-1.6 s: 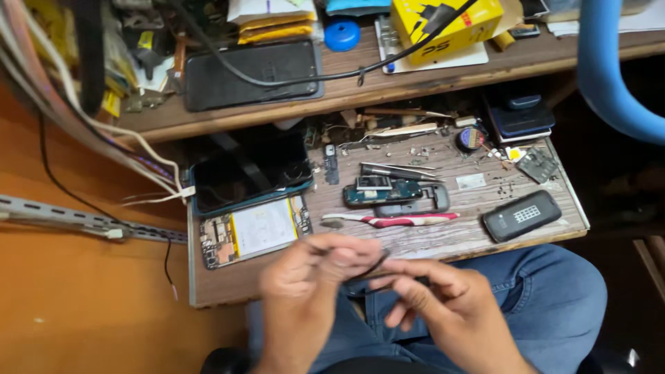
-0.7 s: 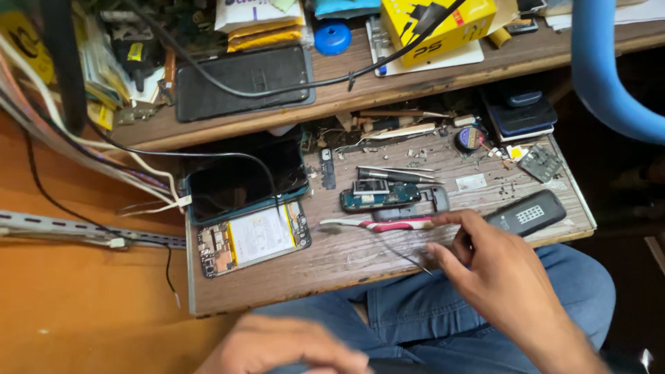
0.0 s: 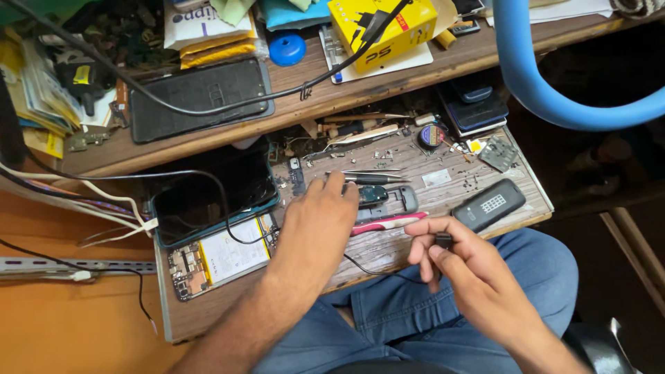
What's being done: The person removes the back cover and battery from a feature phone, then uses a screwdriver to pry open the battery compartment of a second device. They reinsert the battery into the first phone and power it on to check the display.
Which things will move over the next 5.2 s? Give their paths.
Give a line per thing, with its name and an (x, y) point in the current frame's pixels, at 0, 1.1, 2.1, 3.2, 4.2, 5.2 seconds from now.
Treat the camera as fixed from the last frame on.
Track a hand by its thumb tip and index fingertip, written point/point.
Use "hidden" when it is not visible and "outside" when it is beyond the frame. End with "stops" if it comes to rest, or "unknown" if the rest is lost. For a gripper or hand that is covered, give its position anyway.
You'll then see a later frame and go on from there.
black feature phone: (368, 195) (335, 199) (319, 214) (330, 222) (381, 298) (411, 311)
black charging cable: (366, 270) (369, 251) (352, 269) (362, 276) (279, 210) (462, 210)
left hand: (336, 215)/(341, 198) (328, 194)/(344, 174) (299, 196)/(327, 180) (312, 210)/(340, 194) (341, 299)/(353, 259) (389, 319)/(411, 281)
right hand: (435, 252)/(410, 234) (384, 196)/(379, 175) (371, 214)/(371, 184) (376, 230)/(372, 203) (401, 286)/(410, 267) (455, 331)/(453, 336)

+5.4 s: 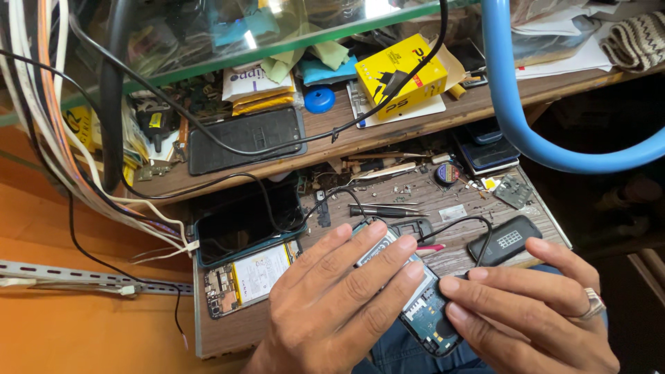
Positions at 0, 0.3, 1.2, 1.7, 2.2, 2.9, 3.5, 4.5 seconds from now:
black feature phone: (416, 296) (415, 297) (363, 234) (351, 230) (343, 240) outside outside outside
black charging cable: (457, 220) (457, 221) (391, 242) (399, 235) (408, 214) outside outside outside
left hand: (397, 293)/(413, 264) (397, 296)/(413, 270) (359, 246)/(358, 221) (356, 238)/(363, 231) (347, 260)/(353, 240) outside outside outside
right hand: (449, 316)/(451, 318) (449, 319)/(450, 323) (406, 269)/(416, 242) (428, 280)/(429, 247) (370, 264)/(365, 230) outside outside outside

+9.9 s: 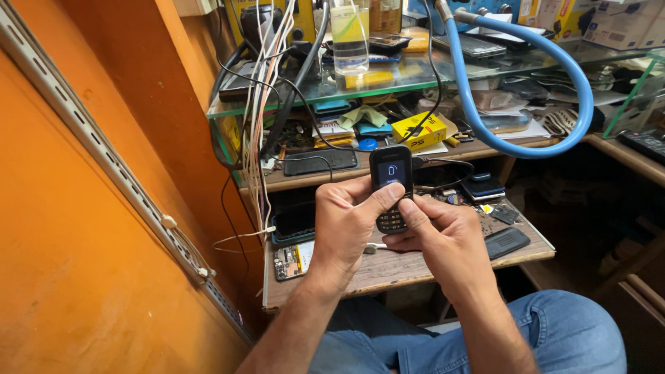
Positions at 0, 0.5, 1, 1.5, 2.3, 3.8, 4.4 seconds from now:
black feature phone: (392, 187) (392, 186) (384, 183) (389, 192) (373, 183) (427, 232) (428, 231)
black charging cable: (449, 160) (449, 160) (434, 157) (425, 168) (460, 168) (305, 251) (305, 251)
small phone battery: hidden hidden hidden hidden hidden (417, 227) (390, 227)
left hand: (397, 189)/(403, 186) (397, 189)/(402, 186) (389, 186)/(393, 176) (392, 192)/(399, 183) (377, 182)/(384, 179) (414, 237)/(415, 210) (391, 234)/(389, 219)
right hand: (405, 204)/(391, 205) (404, 204)/(390, 204) (445, 182)/(461, 152) (415, 186)/(413, 159) (447, 177)/(457, 156) (442, 239)/(427, 222) (455, 235)/(431, 214)

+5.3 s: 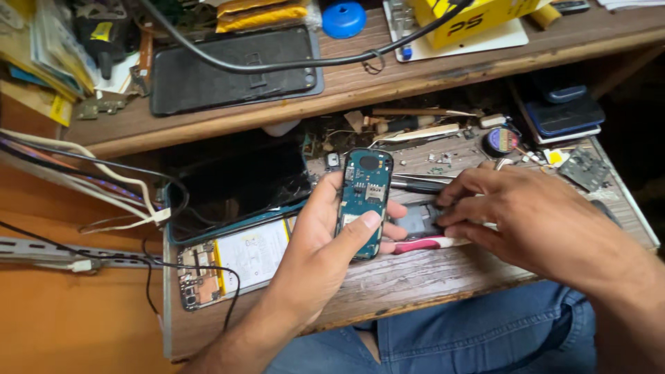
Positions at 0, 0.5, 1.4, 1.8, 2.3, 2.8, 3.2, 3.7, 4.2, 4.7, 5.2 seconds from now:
black feature phone: (364, 203) (358, 207) (362, 211) (361, 213) (370, 203) (381, 191) (351, 207) (354, 201) (363, 214) (376, 228) (386, 243)
grey phone rear housing frame: (421, 220) (417, 227) (420, 237) (422, 224) (425, 224) (428, 229) (433, 223) (379, 217) (364, 214) (373, 227) (388, 255)
left hand: (375, 215)/(376, 179) (367, 220)/(369, 183) (372, 224)/(373, 188) (373, 224)/(374, 190) (473, 341)/(520, 288) (368, 229)/(379, 173) (363, 220)/(365, 185) (321, 212)/(383, 192) (327, 208)/(388, 194) (370, 237)/(393, 209) (379, 266)/(370, 227)
right hand: (459, 238)/(450, 221) (452, 237)/(446, 225) (444, 254)/(424, 201) (435, 248)/(421, 192) (441, 246)/(426, 200) (442, 250)/(425, 206) (438, 248)/(437, 194) (368, 221)/(393, 179) (354, 217)/(383, 170) (405, 209)/(391, 169) (404, 251)/(407, 207)

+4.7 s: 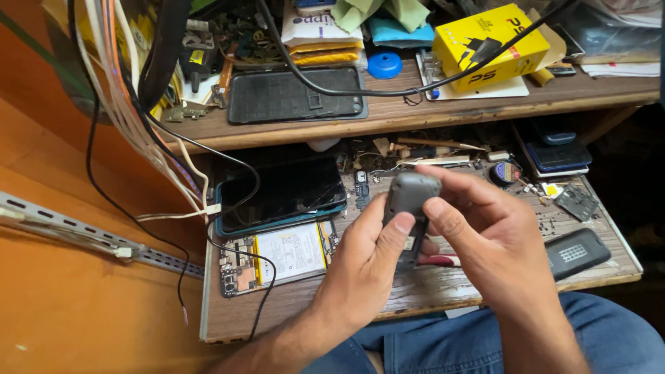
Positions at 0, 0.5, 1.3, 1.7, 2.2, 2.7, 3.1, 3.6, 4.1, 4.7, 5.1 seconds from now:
black feature phone: (407, 217) (421, 222) (394, 197) (393, 222) (401, 207) (392, 219) (390, 226) (400, 227) (402, 230) (406, 228) (409, 222)
grey phone rear housing frame: (410, 210) (428, 219) (393, 203) (393, 218) (401, 211) (391, 222) (390, 230) (400, 231) (402, 233) (406, 232) (409, 234)
left hand: (407, 219)/(422, 203) (418, 235)/(414, 202) (374, 220)/(355, 166) (383, 230)/(380, 208) (377, 198)/(383, 186) (406, 225)/(402, 206) (402, 240)/(409, 208) (381, 237)/(390, 212) (392, 236)/(393, 216) (399, 238)/(403, 208) (404, 238)/(397, 214)
right hand: (432, 204)/(421, 173) (432, 235)/(436, 199) (426, 230)/(435, 204) (425, 240)/(440, 205) (435, 225)/(454, 203) (406, 241)/(426, 203) (427, 234)/(429, 217) (426, 243)/(436, 209) (422, 246)/(436, 214) (427, 235)/(431, 212) (420, 248)/(433, 202)

